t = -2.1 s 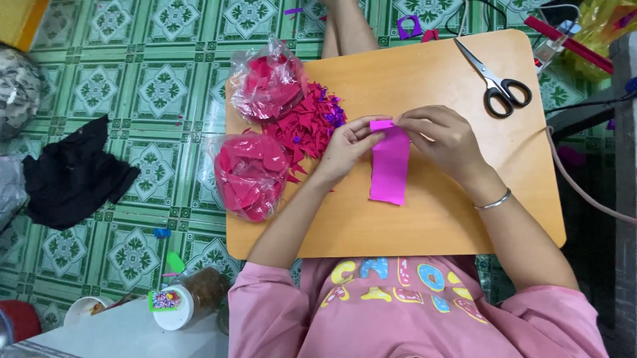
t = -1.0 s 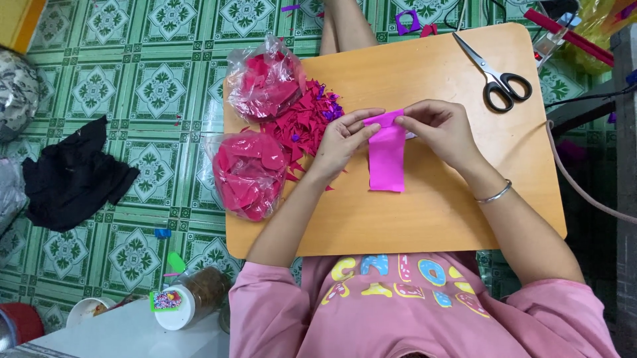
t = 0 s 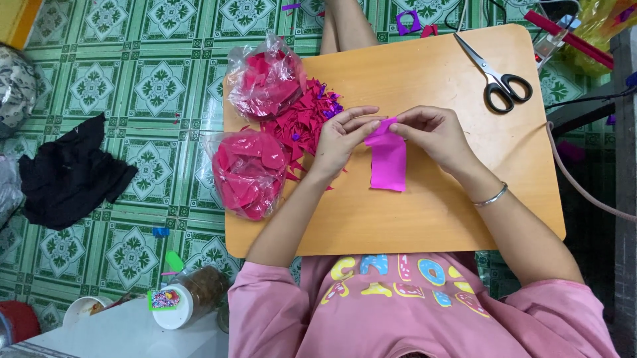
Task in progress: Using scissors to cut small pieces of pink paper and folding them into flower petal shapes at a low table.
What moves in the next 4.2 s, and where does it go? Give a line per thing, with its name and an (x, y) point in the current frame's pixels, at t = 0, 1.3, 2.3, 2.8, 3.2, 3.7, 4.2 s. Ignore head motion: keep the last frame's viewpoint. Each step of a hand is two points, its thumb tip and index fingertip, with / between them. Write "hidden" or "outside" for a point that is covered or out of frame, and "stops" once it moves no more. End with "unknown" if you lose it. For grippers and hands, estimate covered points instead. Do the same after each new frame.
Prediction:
left hand: (378, 125)/(374, 108) (384, 135)/(381, 107) (382, 125)/(376, 107) (386, 129)/(384, 116) (391, 134)/(391, 117) (388, 130)/(389, 118) (380, 126)/(379, 116)
right hand: (394, 129)/(395, 121) (393, 134)/(396, 125) (409, 117)/(405, 110) (401, 127)/(401, 106) (397, 137)/(399, 128) (401, 133)/(401, 129) (405, 131)/(403, 119)

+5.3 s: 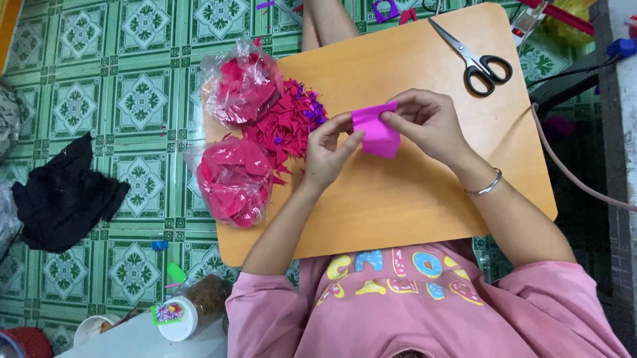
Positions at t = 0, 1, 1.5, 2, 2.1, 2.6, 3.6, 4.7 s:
magenta paper strip: (376, 130) (372, 137) (373, 138) (370, 139) (368, 141) (370, 143) (371, 132) (367, 131)
left hand: (363, 134)/(361, 114) (350, 123)/(355, 111) (342, 123)/(357, 115) (357, 128)/(360, 121) (359, 129)/(360, 123) (364, 134)/(364, 126) (358, 127)/(359, 116) (356, 121)/(357, 111)
right hand: (388, 115)/(388, 106) (389, 113)/(382, 105) (392, 114)/(383, 111) (380, 132)/(378, 122) (379, 133)/(377, 122) (376, 134)/(376, 126) (389, 114)/(384, 105) (387, 126)/(381, 113)

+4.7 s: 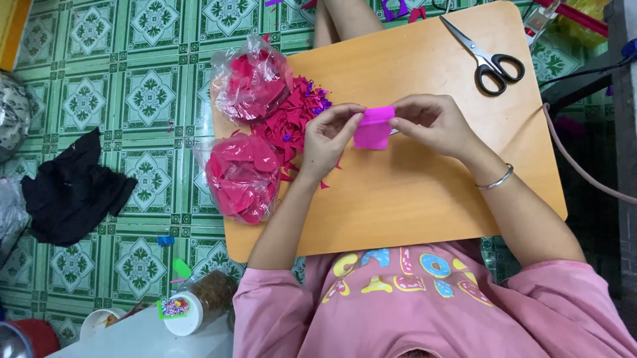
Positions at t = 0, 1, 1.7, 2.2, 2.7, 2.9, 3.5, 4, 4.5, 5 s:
magenta paper strip: (373, 128) (378, 134) (372, 142) (372, 135) (373, 130) (374, 126) (375, 134) (373, 137) (374, 124) (374, 128)
left hand: (362, 118)/(364, 108) (370, 124)/(368, 110) (373, 128)/(373, 119) (364, 121)/(363, 119) (363, 121)/(362, 116) (362, 119)/(362, 113) (360, 122)/(361, 110) (346, 116)/(361, 111) (356, 119)/(359, 102) (358, 123)/(363, 110)
right hand: (394, 123)/(388, 110) (386, 118)/(385, 110) (384, 128)/(382, 125) (390, 115)/(388, 110) (390, 126)/(387, 113) (391, 120)/(388, 113) (397, 118)/(392, 109) (401, 123)/(394, 114) (394, 124)/(391, 115) (392, 119)/(387, 109)

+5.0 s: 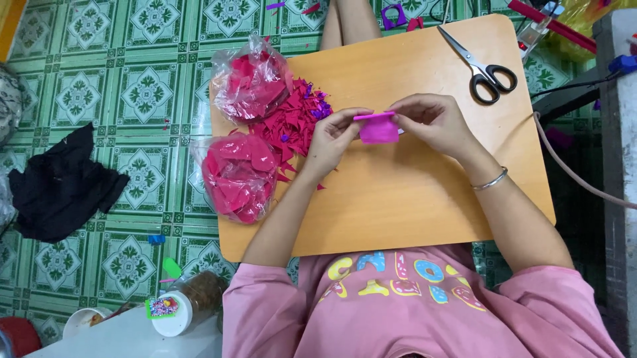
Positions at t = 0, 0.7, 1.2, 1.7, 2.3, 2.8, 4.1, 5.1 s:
magenta paper strip: (378, 127) (375, 133) (378, 133) (380, 140) (368, 113) (365, 114) (368, 110) (332, 90)
black-handled scissors: (480, 70) (480, 70) (480, 70) (480, 70) (475, 62) (478, 64) (420, 87) (369, 124)
left hand: (363, 121)/(369, 109) (370, 124)/(369, 109) (374, 127)/(374, 113) (373, 132)/(376, 127) (350, 114)/(351, 110) (349, 113)/(342, 96) (364, 119)/(353, 103) (330, 100)/(319, 85)
right hand: (397, 118)/(393, 108) (386, 123)/(387, 103) (387, 127)/(386, 118) (388, 130)/(385, 125) (487, 73)/(502, 58) (480, 88)/(497, 80) (378, 120)/(392, 112) (378, 148)/(390, 155)

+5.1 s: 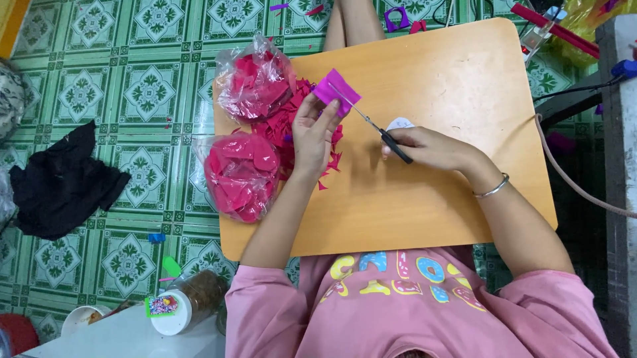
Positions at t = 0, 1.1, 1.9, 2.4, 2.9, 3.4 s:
black-handled scissors: (374, 126) (370, 123) (373, 121) (374, 119) (373, 118) (397, 93)
left hand: (336, 102)/(325, 87) (333, 102)/(323, 88) (342, 106)/(331, 90) (347, 109)/(338, 92) stops
right hand: (383, 150)/(395, 158) (386, 143)/(385, 158) (383, 146)/(390, 154) (383, 143)/(386, 153) (385, 141)/(387, 152) (414, 119)/(419, 104)

